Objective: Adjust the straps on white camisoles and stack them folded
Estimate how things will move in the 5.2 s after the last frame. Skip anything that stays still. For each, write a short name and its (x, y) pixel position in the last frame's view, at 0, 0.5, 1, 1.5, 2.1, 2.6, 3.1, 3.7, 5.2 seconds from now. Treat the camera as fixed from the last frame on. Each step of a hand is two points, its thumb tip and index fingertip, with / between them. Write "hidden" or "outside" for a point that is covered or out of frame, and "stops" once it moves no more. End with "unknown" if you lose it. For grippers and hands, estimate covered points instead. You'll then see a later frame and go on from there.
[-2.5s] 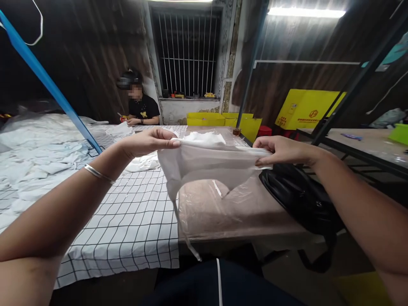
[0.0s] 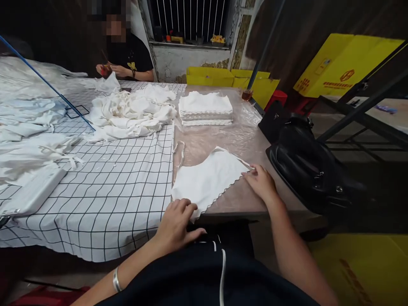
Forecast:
white camisole: (207, 180) (220, 191) (220, 189) (209, 191) (206, 194) (208, 188) (215, 190) (211, 193) (214, 194)
left hand: (199, 219)/(196, 208) (173, 208)/(184, 208) (196, 226)/(202, 204) (177, 163)/(180, 161) (178, 134)/(178, 133) (201, 138)/(205, 137) (206, 166)/(205, 159) (202, 157)/(204, 158) (192, 162)/(191, 148)
right hand: (242, 174)/(245, 169) (261, 192)/(267, 197) (239, 169)/(244, 173) (194, 160)/(200, 160) (199, 172)/(202, 176) (196, 151)/(197, 155) (220, 138)/(220, 147) (201, 161)/(204, 165) (218, 169)/(221, 174)

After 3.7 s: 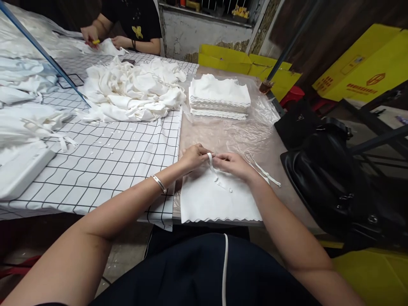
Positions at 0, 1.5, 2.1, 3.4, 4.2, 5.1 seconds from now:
left hand: (212, 154)/(214, 156) (199, 158)/(200, 141) (204, 184)/(200, 181) (208, 182)/(203, 186) (205, 186)/(207, 184) (184, 183)/(179, 185)
right hand: (212, 160)/(213, 164) (232, 174)/(233, 178) (218, 168)/(223, 169) (204, 178)/(205, 178) (209, 178)/(211, 173) (245, 166)/(251, 169)

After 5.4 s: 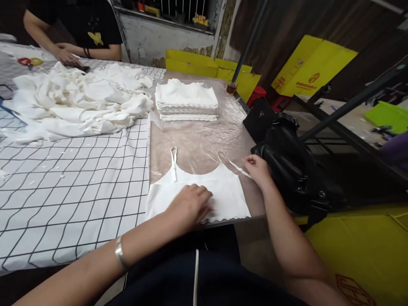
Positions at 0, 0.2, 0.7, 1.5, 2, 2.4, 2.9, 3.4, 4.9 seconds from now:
white camisole: (207, 189) (196, 191) (209, 198) (205, 197) (210, 201) (207, 203) (206, 204) (205, 205) (196, 192)
left hand: (208, 206)/(208, 200) (244, 213)/(243, 214) (228, 160)/(228, 158) (212, 163)/(214, 154) (208, 188)/(203, 182) (215, 186)/(211, 186) (213, 185)/(211, 188) (213, 184)/(212, 187) (224, 234)/(225, 202)
right hand: (240, 160)/(243, 162) (225, 156)/(228, 154) (224, 157)/(230, 149) (246, 182)/(244, 185) (228, 174)/(227, 170) (215, 175)/(217, 172) (212, 181)/(219, 176) (214, 182)/(222, 177) (219, 147)/(218, 148)

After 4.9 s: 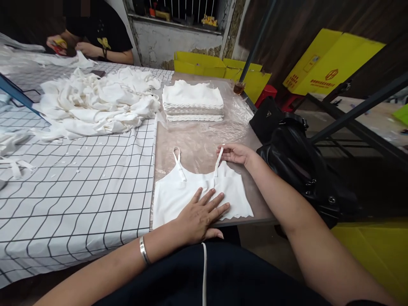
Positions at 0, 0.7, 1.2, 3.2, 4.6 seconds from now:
white camisole: (198, 191) (212, 205) (200, 41) (193, 94) (193, 94)
white camisole: hidden hidden hidden (92, 107) (212, 193)
left hand: (224, 235)/(226, 203) (159, 196)/(146, 200) (154, 25)/(150, 16) (88, 37)/(69, 46) (186, 177)/(188, 178)
right hand: (222, 148)/(222, 149) (256, 185)/(261, 187) (241, 51)/(250, 48) (212, 189)/(221, 177) (293, 254)/(295, 260)

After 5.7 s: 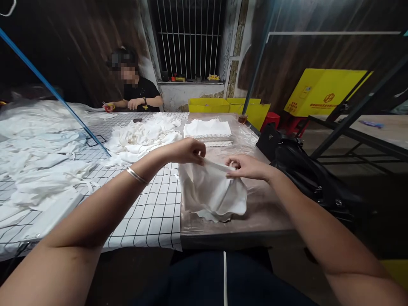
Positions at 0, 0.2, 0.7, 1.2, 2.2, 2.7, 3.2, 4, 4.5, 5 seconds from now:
white camisole: (212, 190) (201, 180) (189, 167) (188, 169) (194, 168) (203, 155) (216, 126) (224, 170) (211, 173) (215, 174)
left hand: (203, 165)/(201, 160) (179, 152)/(180, 151) (175, 145)/(175, 139) (174, 183)/(175, 183) (188, 149)/(188, 152) (164, 145)/(166, 144) (183, 113)/(179, 112) (204, 164)/(198, 165) (196, 167)/(197, 168) (195, 165)/(198, 166)
right hand: (226, 178)/(227, 170) (237, 166)/(241, 166) (226, 154)/(227, 150) (200, 183)/(202, 184) (202, 166)/(201, 165) (235, 148)/(235, 145) (246, 111)/(254, 109) (199, 178)/(200, 177) (214, 177)/(219, 184) (242, 184)/(240, 190)

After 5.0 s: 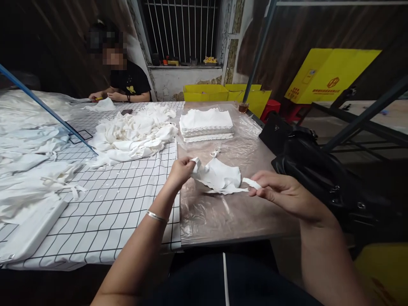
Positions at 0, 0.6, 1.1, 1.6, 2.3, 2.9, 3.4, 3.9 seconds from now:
white camisole: (218, 176) (216, 150) (203, 182) (223, 111) (222, 201) (216, 209) (214, 209) (223, 210)
left hand: (195, 164)/(198, 165) (207, 130)/(211, 133) (177, 166)/(179, 166) (180, 118)/(175, 117) (183, 224)/(188, 215) (178, 237)/(173, 219) (188, 205)/(181, 204) (211, 204)/(208, 199)
right hand: (255, 193)/(251, 198) (210, 174)/(214, 167) (231, 180)/(233, 182) unknown

